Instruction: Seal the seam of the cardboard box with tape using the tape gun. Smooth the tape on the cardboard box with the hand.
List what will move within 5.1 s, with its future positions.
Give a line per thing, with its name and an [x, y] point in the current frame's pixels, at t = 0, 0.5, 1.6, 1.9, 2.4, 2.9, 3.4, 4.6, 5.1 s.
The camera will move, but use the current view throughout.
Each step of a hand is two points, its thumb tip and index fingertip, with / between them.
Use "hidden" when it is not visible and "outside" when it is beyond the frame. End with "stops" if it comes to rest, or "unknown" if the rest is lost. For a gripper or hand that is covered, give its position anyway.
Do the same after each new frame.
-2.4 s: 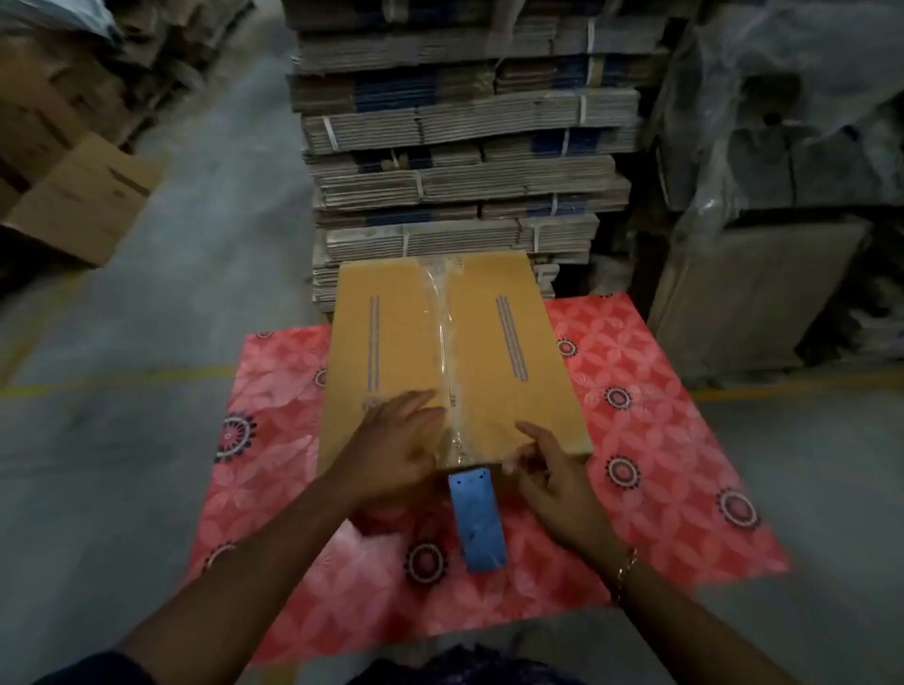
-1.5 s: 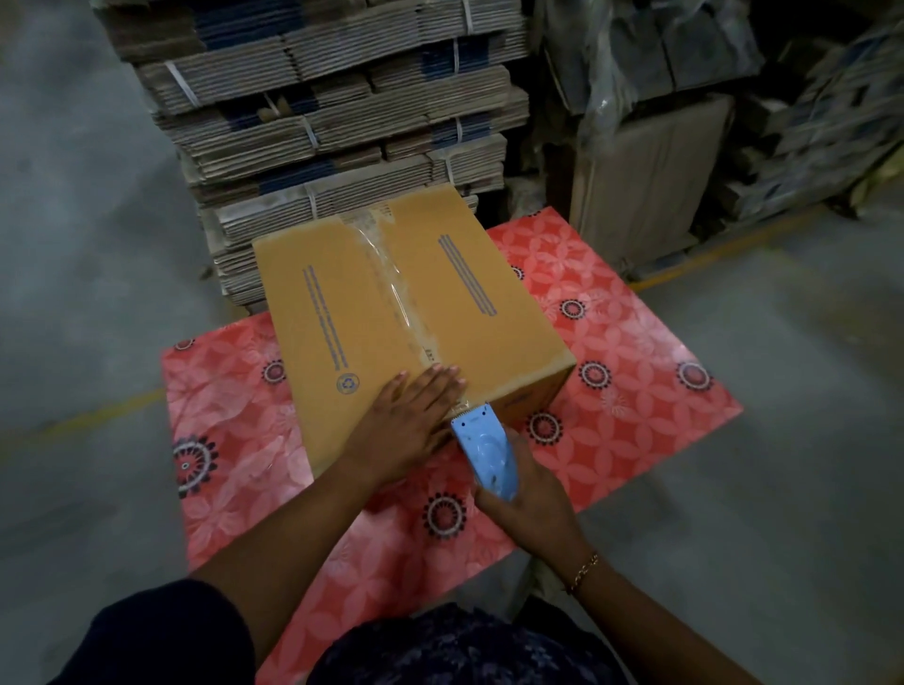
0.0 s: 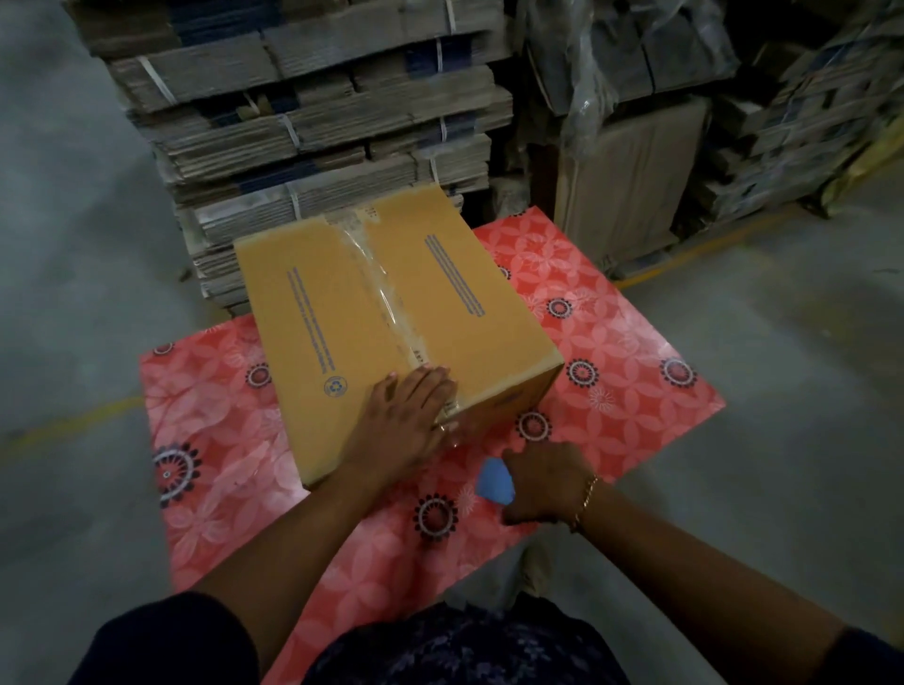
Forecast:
blue tape gun with clear tape roll: [497, 480] [458, 510] [468, 510] stops
left hand: [449, 422]/[445, 381] [447, 423]/[446, 382] [446, 429]/[448, 383] [468, 433]/[451, 386] [462, 413]/[445, 385] [443, 434]/[444, 389] [451, 423]/[435, 372] [449, 435]/[434, 370] [442, 430]/[436, 369]
right hand: [505, 520]/[512, 472] [500, 535]/[457, 506] [470, 429]/[469, 435] [468, 431]/[466, 432] [469, 420]/[475, 434] [471, 429]/[473, 357] [466, 422]/[459, 362] [465, 423]/[456, 359] [477, 420]/[456, 361]

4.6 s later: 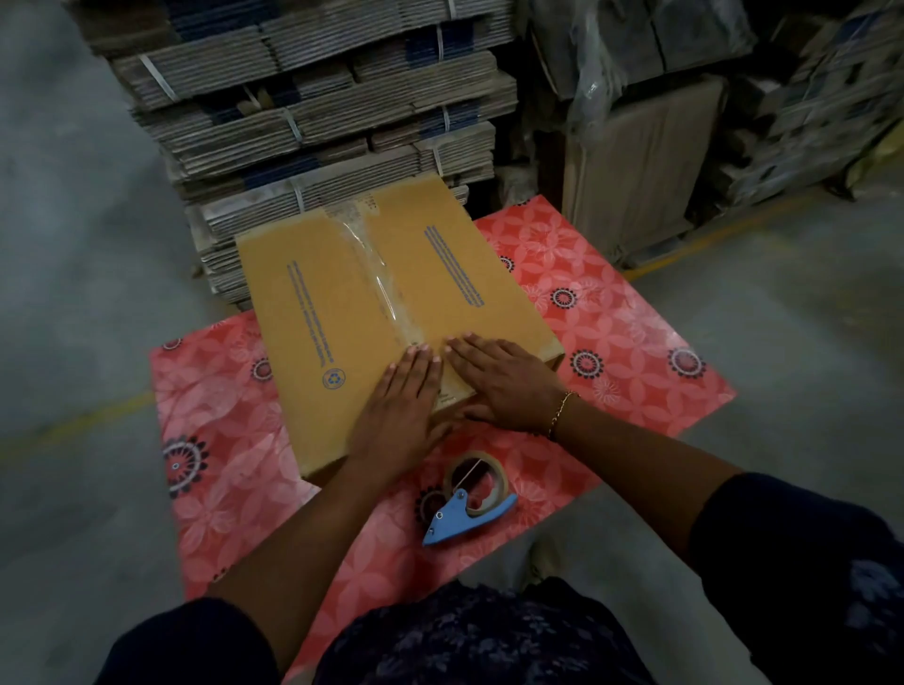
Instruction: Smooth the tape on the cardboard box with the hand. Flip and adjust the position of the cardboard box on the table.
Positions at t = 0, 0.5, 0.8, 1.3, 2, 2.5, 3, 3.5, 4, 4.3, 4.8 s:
brown cardboard box: [393, 314] [393, 314] [393, 314] [391, 313] [306, 335] [266, 357] stops
blue tape gun with clear tape roll: [470, 500] [470, 500] [470, 500] [470, 500] [470, 500] [470, 500] [465, 501] [433, 420] [313, 334] [308, 328] [323, 341]
left hand: [448, 425]/[432, 361] [440, 421]/[434, 359] [394, 446]/[365, 384] [345, 453]/[295, 417] [233, 458]/[218, 440] [195, 484]/[173, 478] [410, 491]/[416, 472] [375, 415]/[420, 443] [299, 331]/[354, 325] [295, 329]/[348, 328] [313, 334]/[361, 338]
right hand: [464, 413]/[454, 350] [476, 410]/[454, 352] [507, 419]/[505, 371] [510, 427]/[522, 421] [438, 351]/[446, 336] [415, 374]/[432, 353] [479, 481]/[511, 499] [454, 381]/[438, 357] [410, 363]/[397, 392] [337, 394]/[334, 419] [354, 416]/[357, 440]

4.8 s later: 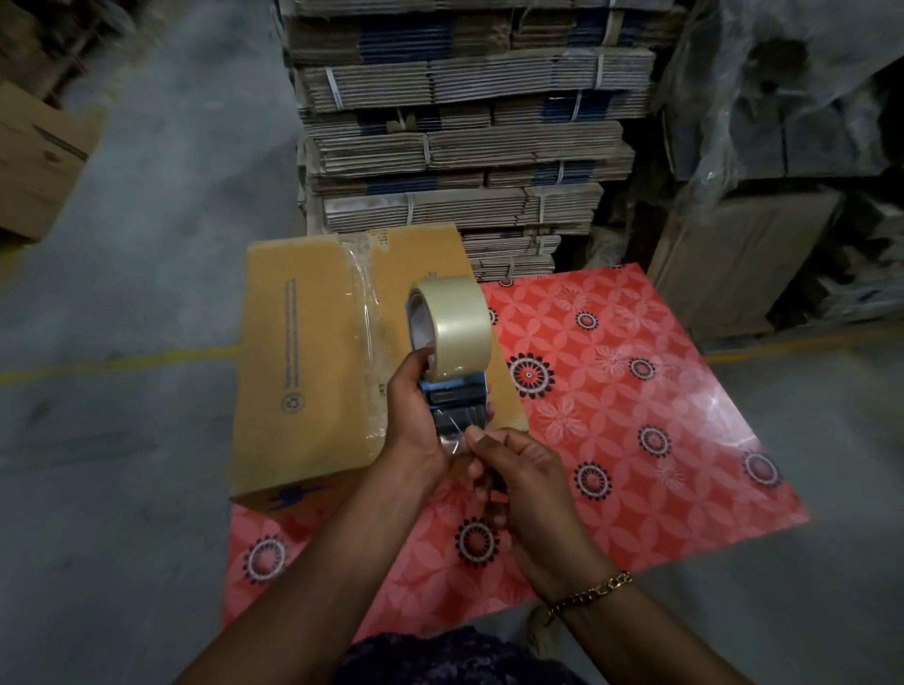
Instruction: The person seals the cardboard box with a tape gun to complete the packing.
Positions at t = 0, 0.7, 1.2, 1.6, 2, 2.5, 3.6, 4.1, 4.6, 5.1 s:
blue tape gun with clear tape roll: [452, 356] [454, 364] [454, 382] stops
left hand: [444, 347]/[482, 362] [439, 371]/[452, 359] [427, 385]/[403, 357] [449, 480]/[456, 453] [460, 468]/[465, 463] [462, 467]/[463, 465] [473, 462]/[463, 465] [471, 454]/[464, 465] [472, 450]/[463, 460] [478, 445]/[481, 456]
right hand: [468, 433]/[468, 456] [485, 461]/[482, 486] [483, 468]/[482, 480] [484, 470]/[484, 481] [493, 442]/[471, 478] [507, 465]/[505, 439] [499, 454]/[501, 456] [496, 447]/[494, 448] [480, 445]/[478, 454] [486, 447]/[484, 453]

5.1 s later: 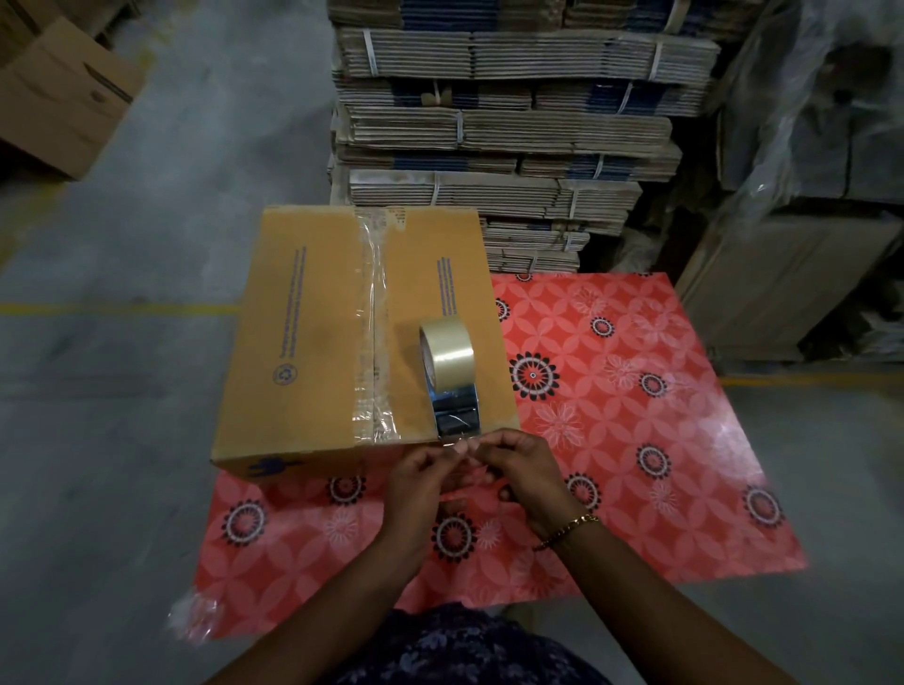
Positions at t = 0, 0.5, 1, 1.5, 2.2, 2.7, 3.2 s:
blue tape gun with clear tape roll: [451, 374] [451, 374] [451, 374] [450, 376] [593, 351] [669, 364] [656, 367]
left hand: [464, 444]/[465, 455] [457, 445]/[470, 451] [450, 445]/[454, 463] [418, 378]/[432, 366] [587, 333]/[599, 338] [681, 326]/[664, 347] [652, 350]/[661, 365]
right hand: [472, 447]/[470, 452] [473, 446]/[469, 449] [495, 446]/[485, 450] [489, 372]/[480, 351] [625, 387]/[598, 339] [692, 391]/[670, 352] [676, 397]/[667, 358]

